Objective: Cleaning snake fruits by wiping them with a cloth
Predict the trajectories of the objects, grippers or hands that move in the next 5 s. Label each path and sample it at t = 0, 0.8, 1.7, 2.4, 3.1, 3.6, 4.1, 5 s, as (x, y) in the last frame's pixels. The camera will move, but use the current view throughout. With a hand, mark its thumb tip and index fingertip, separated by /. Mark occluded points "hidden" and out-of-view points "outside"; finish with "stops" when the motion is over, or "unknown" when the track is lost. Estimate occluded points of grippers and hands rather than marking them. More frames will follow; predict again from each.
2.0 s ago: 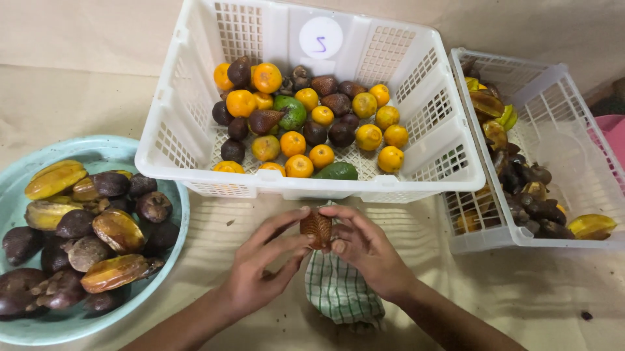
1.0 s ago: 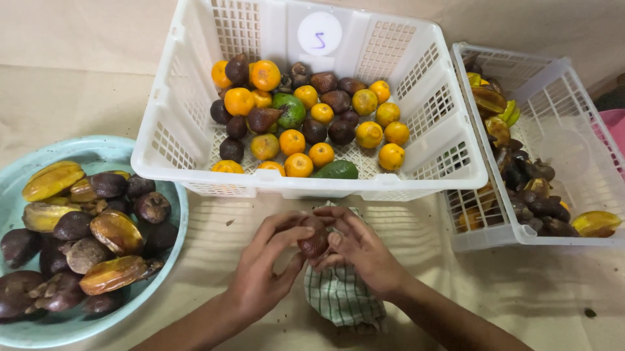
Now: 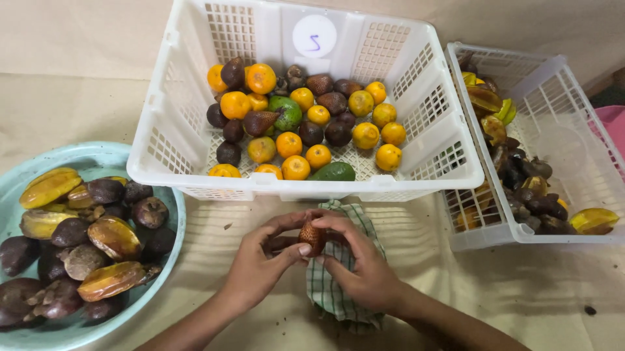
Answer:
left hand: (307, 248)/(309, 217) (296, 241)/(291, 220) (313, 261)/(312, 221) (307, 252)/(295, 211) (304, 248)/(305, 219) (304, 250)/(300, 221) (311, 257)/(302, 225) (303, 251)/(297, 215)
right hand: (322, 256)/(314, 224) (317, 260)/(311, 219) (331, 237)/(313, 214) (319, 249)/(318, 211) (316, 255)/(311, 225) (326, 241)/(311, 220) (329, 247)/(314, 229) (334, 243)/(302, 250)

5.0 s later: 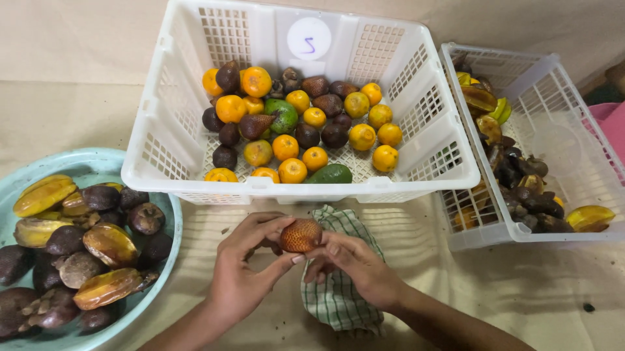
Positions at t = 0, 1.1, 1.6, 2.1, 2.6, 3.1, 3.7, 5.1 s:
reddish-brown snake fruit: (301, 236) (314, 246) (310, 262) (299, 246) (299, 256) (295, 272) (314, 253) (300, 253)
left hand: (300, 255)/(294, 219) (309, 273)/(288, 238) (321, 298)/(316, 246) (304, 272)/(295, 223) (279, 239)/(303, 246) (285, 234)/(308, 265) (315, 276)/(306, 236) (287, 233)/(283, 265)
right hand: (331, 247)/(300, 254) (320, 266)/(306, 242) (326, 257)/(327, 279) (330, 261)/(316, 274) (310, 275)/(309, 235) (303, 304)/(294, 256) (328, 254)/(311, 241) (307, 270)/(306, 233)

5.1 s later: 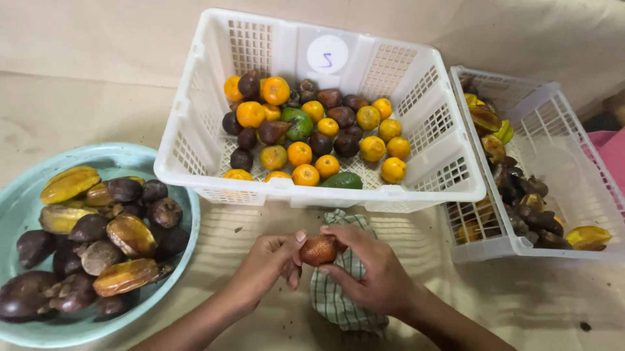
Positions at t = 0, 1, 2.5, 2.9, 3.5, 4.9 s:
reddish-brown snake fruit: (318, 251) (260, 98) (269, 114) stops
small brown mangosteen: (536, 186) (536, 186) (536, 186) (536, 186) (536, 186) (318, 263)
left hand: (303, 233)/(297, 264) (312, 258)/(305, 262) (310, 259)/(308, 258) (308, 259)/(306, 259) (302, 256)/(302, 258) (323, 286)/(319, 247)
right hand: (323, 268)/(324, 233) (266, 106)/(264, 83) unknown

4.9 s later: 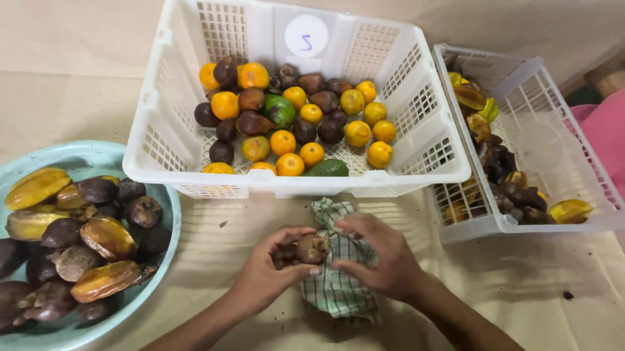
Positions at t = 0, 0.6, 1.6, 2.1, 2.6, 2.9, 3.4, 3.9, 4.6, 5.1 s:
green checked cloth: (339, 268) (341, 274) (335, 292) (334, 303) (336, 301) (334, 299) (338, 306) (336, 314) (336, 307) (334, 305)
left hand: (319, 270)/(312, 232) (298, 241)/(305, 227) (311, 257)/(311, 230) (320, 271)/(321, 235) (320, 272)/(324, 238) (319, 267)/(323, 239) (319, 264)/(326, 237) stops
right hand: (334, 262)/(337, 223) (345, 238)/(348, 231) (334, 251)/(335, 243) (330, 275)/(327, 263) (343, 261)/(336, 253) (340, 247)/(335, 243) (339, 280)/(330, 268) (340, 278)/(333, 269) (346, 251)/(338, 246) (344, 248)/(339, 245)

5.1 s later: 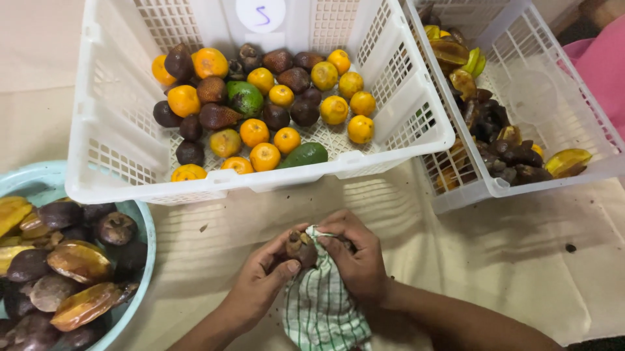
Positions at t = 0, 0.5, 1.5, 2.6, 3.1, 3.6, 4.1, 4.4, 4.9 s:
green checked cloth: (320, 302) (319, 312) (315, 305) (323, 314) (325, 311) (322, 305) (320, 315) (318, 311) (318, 309)
left hand: (298, 265)/(308, 229) (301, 270)/(301, 225) (299, 259)/(305, 232) (289, 252)/(303, 230) (295, 260)/(306, 232) (303, 267)/(301, 236) (307, 275)/(302, 239) (303, 268)/(298, 235) (301, 266)/(295, 230)
right hand: (322, 243)/(317, 240) (317, 270)/(310, 261) (316, 245)/(314, 240) (310, 264)/(305, 257) (317, 251)/(314, 245) (319, 241)/(315, 240) (324, 270)/(319, 265) (320, 262)/(316, 257) (317, 264)/(314, 259)

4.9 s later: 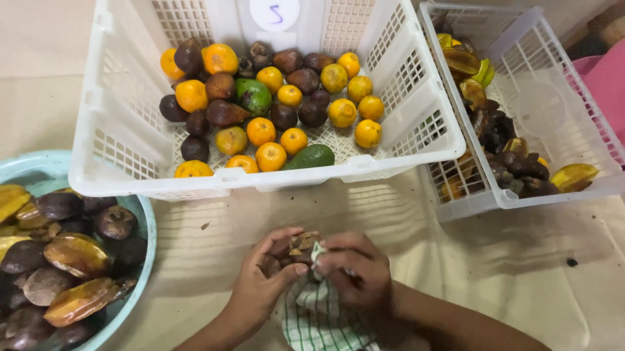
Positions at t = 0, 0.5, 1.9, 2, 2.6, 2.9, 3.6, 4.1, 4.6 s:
small brown mangosteen: (304, 249) (303, 254) (305, 248) (304, 248) (300, 245) (306, 245) (303, 245) (298, 235) (292, 227)
left hand: (305, 267)/(299, 230) (304, 265)/(307, 234) (296, 255)/(313, 243) (293, 256)/(317, 244) (284, 243)/(305, 233) (300, 254)/(317, 250) (300, 255)/(316, 242) (295, 245)/(304, 225) (291, 238)/(300, 221)
right hand: (322, 265)/(319, 260) (323, 252)/(319, 248) (320, 281)/(306, 273) (320, 275)/(311, 267) (323, 271)/(311, 262) (320, 280)/(306, 265) (319, 259)/(312, 254) (315, 231)/(311, 227) (306, 240)/(301, 233)

